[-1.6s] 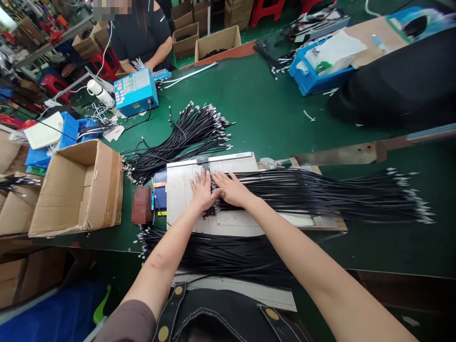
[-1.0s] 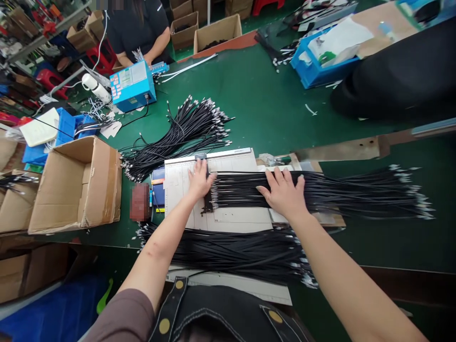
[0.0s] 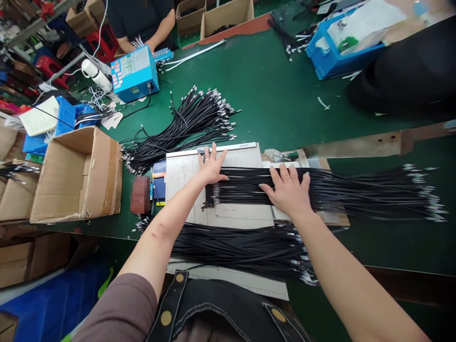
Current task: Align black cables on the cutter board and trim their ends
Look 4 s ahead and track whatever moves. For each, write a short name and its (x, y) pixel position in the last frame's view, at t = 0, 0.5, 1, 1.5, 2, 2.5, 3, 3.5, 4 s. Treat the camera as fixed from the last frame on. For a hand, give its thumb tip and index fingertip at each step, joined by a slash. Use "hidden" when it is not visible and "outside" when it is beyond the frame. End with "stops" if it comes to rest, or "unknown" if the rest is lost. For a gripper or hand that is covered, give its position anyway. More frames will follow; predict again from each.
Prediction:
bundle of black cables: (322, 190) (318, 188) (317, 189) (326, 189) (325, 182) (325, 176) (324, 181) (322, 183) (310, 184)
left hand: (226, 179)/(227, 151) (227, 180)/(212, 150) (211, 180)/(199, 149) (247, 196)/(231, 166) unknown
right hand: (263, 184)/(270, 167) (262, 184)/(270, 167) (262, 184)/(270, 168) (259, 182)/(268, 165) (338, 193)/(327, 182) (417, 176)/(383, 160) (372, 186)/(363, 170) (264, 183)/(273, 167) (261, 184)/(270, 168)

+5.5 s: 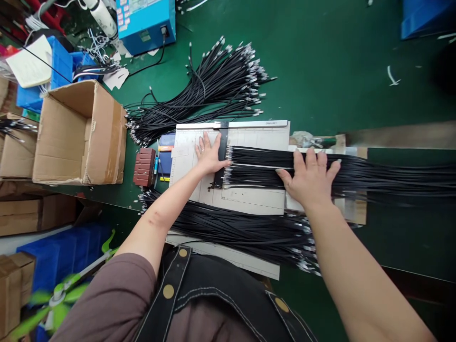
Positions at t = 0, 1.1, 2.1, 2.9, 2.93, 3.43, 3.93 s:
left hand: (229, 164)/(219, 135) (230, 174)/(217, 141) (228, 166)/(233, 134) (225, 178)/(213, 147) (226, 178)/(214, 147) (231, 183)/(220, 150) (232, 183)/(221, 152)

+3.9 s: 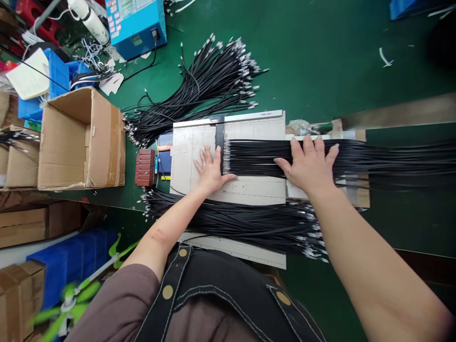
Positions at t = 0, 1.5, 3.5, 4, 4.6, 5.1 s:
bundle of black cables: (342, 160) (339, 156) hidden hidden (222, 211) (225, 207)
metal cutter blade lever: (410, 112) (377, 211) outside stops
bunch of short black cable pieces: hidden hidden hidden outside (84, 153) (84, 153)
left hand: (232, 177)/(218, 147) (256, 164)/(242, 136) unknown
right hand: (278, 157)/(293, 140) (434, 308)/(395, 299) unknown

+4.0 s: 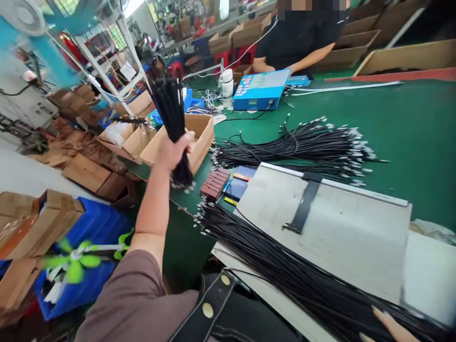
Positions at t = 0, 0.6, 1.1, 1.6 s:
bundle of black cables: hidden (292, 266) (297, 264) (319, 280)
bunch of short black cable pieces: (173, 128) (187, 147) stops
left hand: (194, 135)/(190, 138) (259, 183)/(259, 178) (245, 246)/(265, 217) (302, 287)/(321, 259)

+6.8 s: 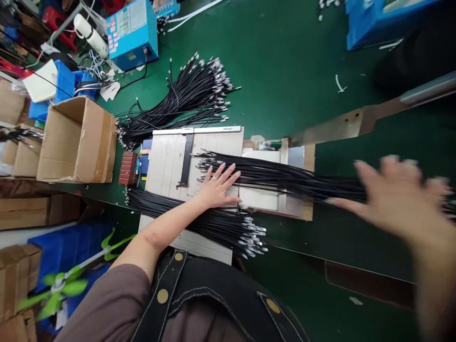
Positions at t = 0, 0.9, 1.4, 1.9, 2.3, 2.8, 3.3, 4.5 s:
bundle of black cables: (306, 182) (306, 182) (303, 177) (300, 176) (300, 176) stops
left hand: (239, 200)/(240, 174) (209, 198)/(207, 173) (205, 199)/(202, 173) (201, 188)/(199, 166) (207, 191)/(202, 167) (201, 178)/(200, 159) (205, 174)/(202, 153) (204, 162)/(200, 145)
right hand: (324, 186)/(346, 166) (211, 194)/(217, 177) (218, 180)/(225, 166) (206, 180)/(207, 168) (207, 174)/(211, 160) (200, 175)/(200, 161) (200, 169)/(202, 154) (208, 162)/(208, 147)

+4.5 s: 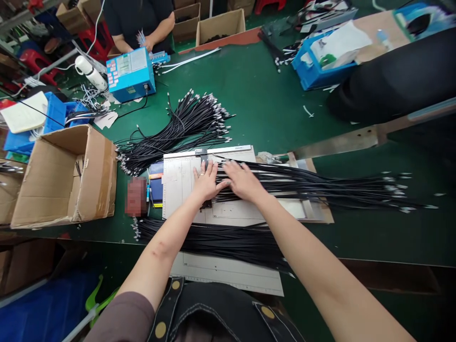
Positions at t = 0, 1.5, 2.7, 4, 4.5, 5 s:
left hand: (225, 181)/(215, 165) (229, 186)/(218, 170) (204, 173)/(192, 158) (218, 184)/(202, 159) (212, 186)/(200, 158) (220, 188)/(214, 158)
right hand: (225, 180)/(222, 167) (227, 175)/(227, 164) (248, 187)/(255, 173) stops

